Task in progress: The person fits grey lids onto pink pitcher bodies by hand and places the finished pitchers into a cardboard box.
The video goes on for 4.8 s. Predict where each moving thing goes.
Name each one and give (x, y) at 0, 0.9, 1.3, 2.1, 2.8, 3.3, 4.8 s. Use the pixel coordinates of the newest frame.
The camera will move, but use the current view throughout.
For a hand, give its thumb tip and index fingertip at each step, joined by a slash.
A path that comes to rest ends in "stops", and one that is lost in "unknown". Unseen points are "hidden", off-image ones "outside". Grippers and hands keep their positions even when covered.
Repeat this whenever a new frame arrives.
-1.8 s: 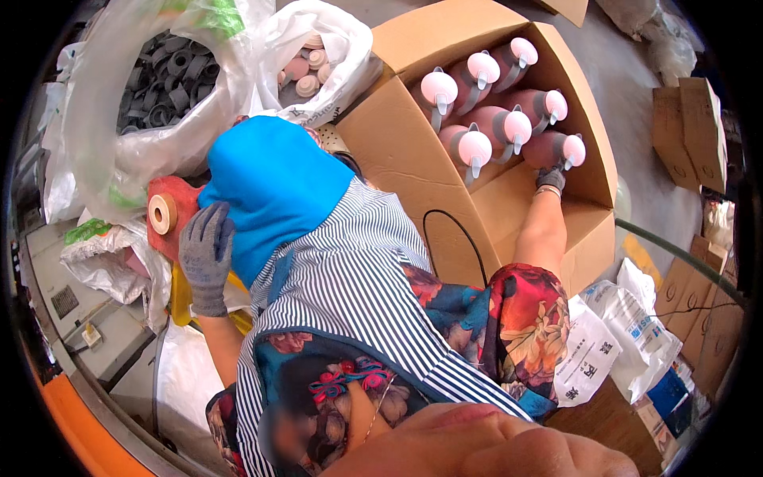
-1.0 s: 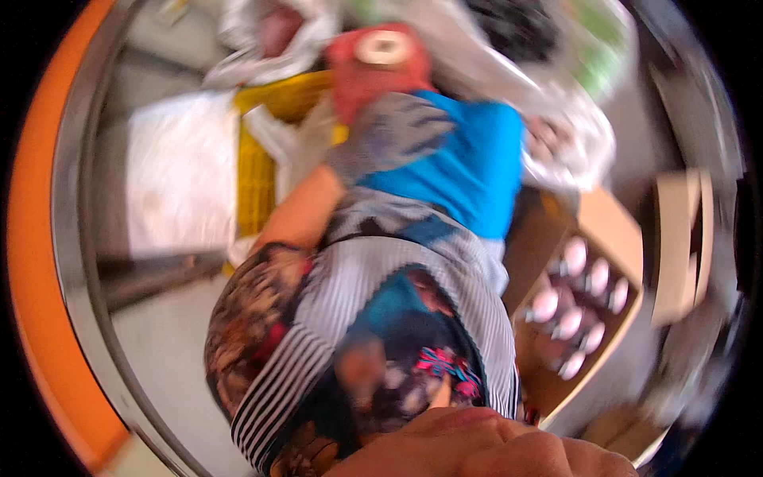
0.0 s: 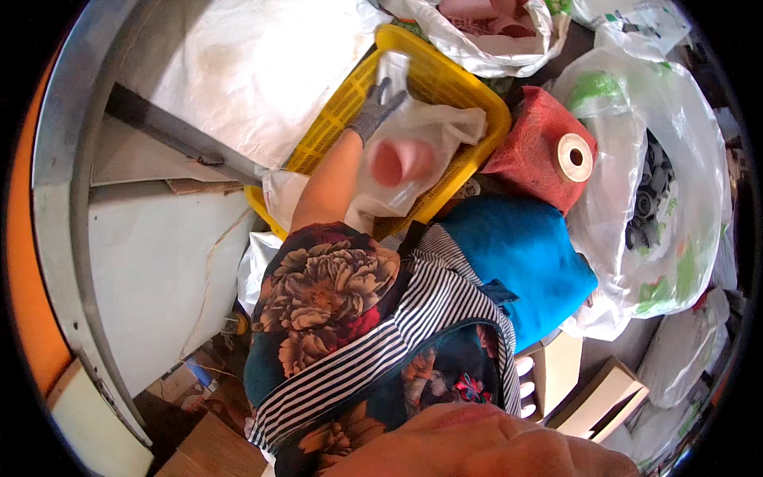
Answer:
pink pitcher body: (401, 162) (412, 126) (579, 250) (560, 260) (592, 259) (567, 262) (561, 286)
left hand: (401, 96)/(387, 80) (366, 115)/(369, 102) (498, 199)/(510, 166) (538, 284)/(549, 275) (567, 210)/(578, 186) (542, 199)/(546, 197) (582, 237)/(595, 235)
right hand: (548, 377)/(559, 374) (554, 275)/(573, 252) (545, 282)/(629, 237) (515, 281)/(590, 254) (552, 265)/(620, 263) (643, 196)/(649, 189) (662, 307)/(654, 289)

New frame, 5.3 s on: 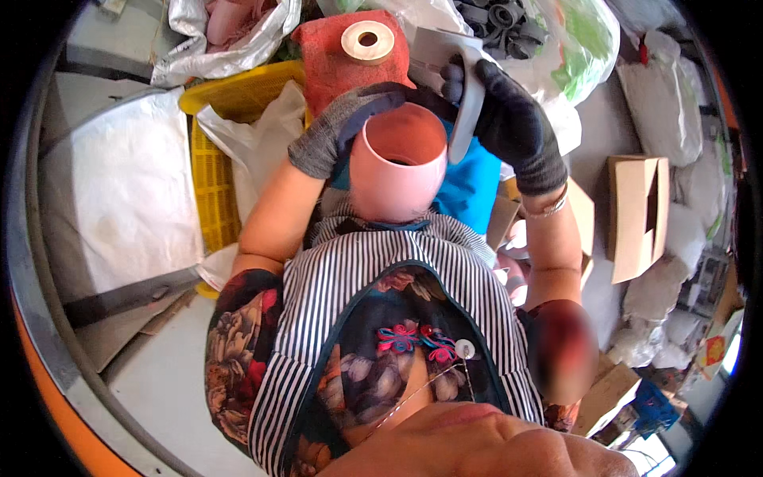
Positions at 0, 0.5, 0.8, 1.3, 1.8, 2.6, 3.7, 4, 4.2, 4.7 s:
pink pitcher body: (398, 163) (387, 156) (388, 151) (402, 167) (399, 170) (396, 172) (407, 172) (406, 177) (406, 183) (395, 186)
grey lid with handle and spout: (448, 62) (469, 75) (487, 70) (476, 52) (483, 32) outside (423, 87) (425, 95) (422, 109) (413, 115)
left hand: (392, 108)/(409, 95) (384, 106)/(403, 87) (389, 93)/(409, 81) (406, 116)/(423, 95) (404, 120)/(418, 101) (397, 109)/(409, 100) (370, 66)/(405, 68) (409, 93)/(408, 75) (422, 122)/(421, 89) (411, 165)/(414, 104)
right hand: (490, 68)/(459, 59) (499, 43)/(467, 36) (520, 58)/(490, 45) (520, 62)/(486, 49) (516, 58)/(481, 39) (475, 17)/(439, 6) (484, 86)/(468, 86) (475, 99)/(464, 99) (473, 106)/(463, 109) (480, 60)/(470, 39)

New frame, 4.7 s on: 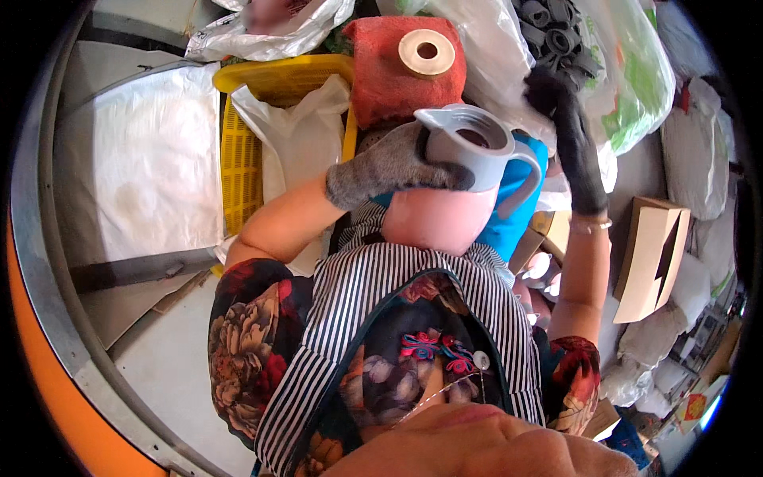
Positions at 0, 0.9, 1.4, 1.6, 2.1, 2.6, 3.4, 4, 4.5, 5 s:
pink pitcher body: (441, 209) (402, 69) (365, 51) (301, 71) (421, 175) (415, 162) (450, 174) (423, 138) (419, 103) (588, 393)
grey lid with handle and spout: (470, 143) (374, 24) (334, 17) (258, 49) (492, 103) (488, 84) (534, 192) (512, 153) (571, 185) (563, 385)
pink round stopper cap: hidden hidden hidden hidden hidden hidden (567, 200) (539, 156) (603, 186) (574, 391)
round wooden block with hole: (426, 52) outside (457, 43) (444, 58) stops
left hand: (462, 193)/(470, 130) (399, 55)/outside (369, 4)/outside (262, 68)/(292, 34) (448, 132)/(474, 112) (450, 129)/(439, 78) (490, 211)/(492, 170) (498, 178)/(500, 140) (549, 190)/(581, 164) (547, 216)/(574, 203)
right hand: (539, 98)/(532, 72) outside (449, 65)/(446, 41) (456, 101)/(456, 74) (510, 155)/(517, 151) (506, 154)/(518, 155) (535, 203)/(572, 144) (533, 155)/(549, 98) (601, 160)/(616, 120) (564, 369)/(570, 368)

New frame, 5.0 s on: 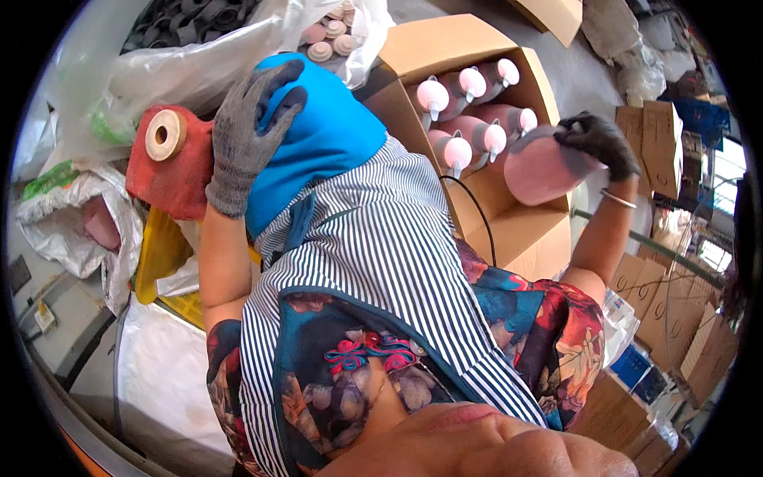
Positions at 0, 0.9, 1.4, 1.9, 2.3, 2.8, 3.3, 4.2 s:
pink pitcher body: (542, 167) (512, 161) (488, 205) (488, 205) hidden hidden hidden hidden
grey lid with handle and spout: (581, 149) (498, 172) hidden hidden hidden hidden hidden hidden
grey lid with handle and spout: hidden hidden hidden hidden hidden hidden (280, 12) (147, 52)
left hand: (304, 98)/(298, 62) (329, 128)/(340, 98) (313, 153)/(306, 126) (273, 171)/(258, 152) (239, 200)/(223, 186) (226, 170)/(211, 144) (246, 172)/(227, 139) (152, 192)/(90, 201)
right hand: (560, 137)/(568, 128) (490, 189)/(486, 184) (501, 176)/(488, 162) (345, 40)/(329, 15) (248, 19)/(248, 12) outside outside (211, 38)/(174, 28)

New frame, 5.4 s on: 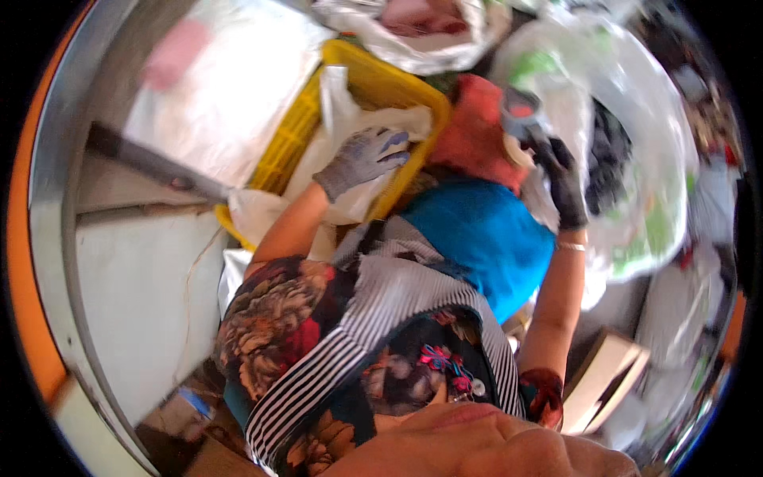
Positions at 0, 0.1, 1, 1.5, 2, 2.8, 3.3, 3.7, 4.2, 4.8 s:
grey lid with handle and spout: (522, 114) (506, 115) (513, 117) (513, 117) (513, 117) (513, 117) (513, 117) (511, 116) (537, 164) (526, 188)
pink pitcher body: (175, 54) (175, 54) (175, 54) (368, 166) (531, 200) (534, 240) (564, 199) (497, 199) (530, 233) (515, 243)
left hand: (408, 162)/(406, 139) (374, 137)/(367, 117) (363, 139)/(357, 130) (347, 161)/(338, 149) (410, 204)/(427, 177) (502, 235)/(511, 214) (467, 119)/(474, 100) (458, 164)/(474, 163) (496, 189)/(511, 185) (511, 163)/(522, 176)
right hand: (540, 149)/(532, 140) (536, 145)/(528, 138) (535, 188)/(549, 163) (482, 223)/(483, 196) (492, 236)/(526, 154) (471, 264)/(515, 199) (477, 246)/(533, 189) (525, 145)/(554, 125) (580, 186)/(566, 179) (565, 204)/(551, 201)

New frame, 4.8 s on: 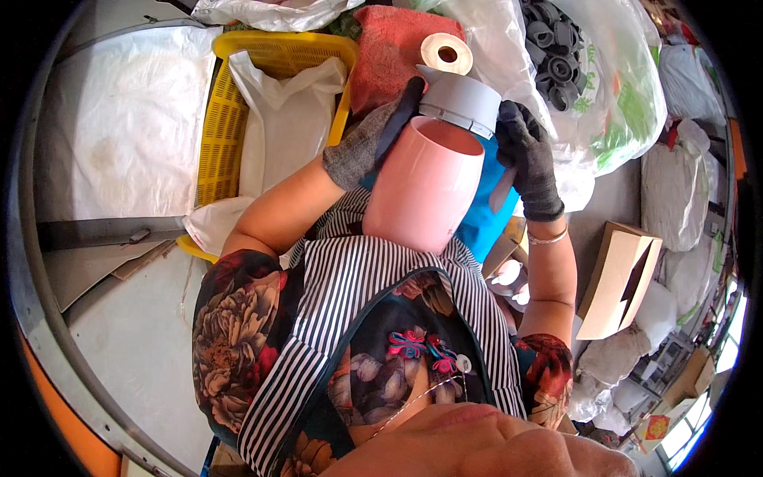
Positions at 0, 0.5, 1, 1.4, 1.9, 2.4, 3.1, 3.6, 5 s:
round wooden block with hole: (446, 55) (446, 55) (446, 55) (482, 62) hidden (512, 48) (467, 41) (433, 39) (433, 39)
grey lid with handle and spout: (460, 104) (455, 116) (454, 121) (399, 37) (443, 9) (436, 19) (347, 44) (378, 93) (381, 84)
pink pitcher body: (424, 185) (423, 192) (421, 196) (403, 126) (422, 63) (414, 57) (431, 71) (446, 110) (454, 115)
left hand: (421, 84)/(449, 92) (454, 115)/(455, 108) (455, 135)/(454, 112) (400, 84)/(384, 24) (445, 49)/outside (523, 3)/outside outside (380, 43)/(386, 20) (403, 36)/(405, 14)
right hand: (510, 108)/(494, 110) (496, 120)/(488, 114) (505, 80)/(506, 57) (493, 61)/(501, 43) outside (521, 30)/(525, 23) (384, 76)/(436, 16) (428, 77)/(431, 55) (374, 193)/(388, 160)

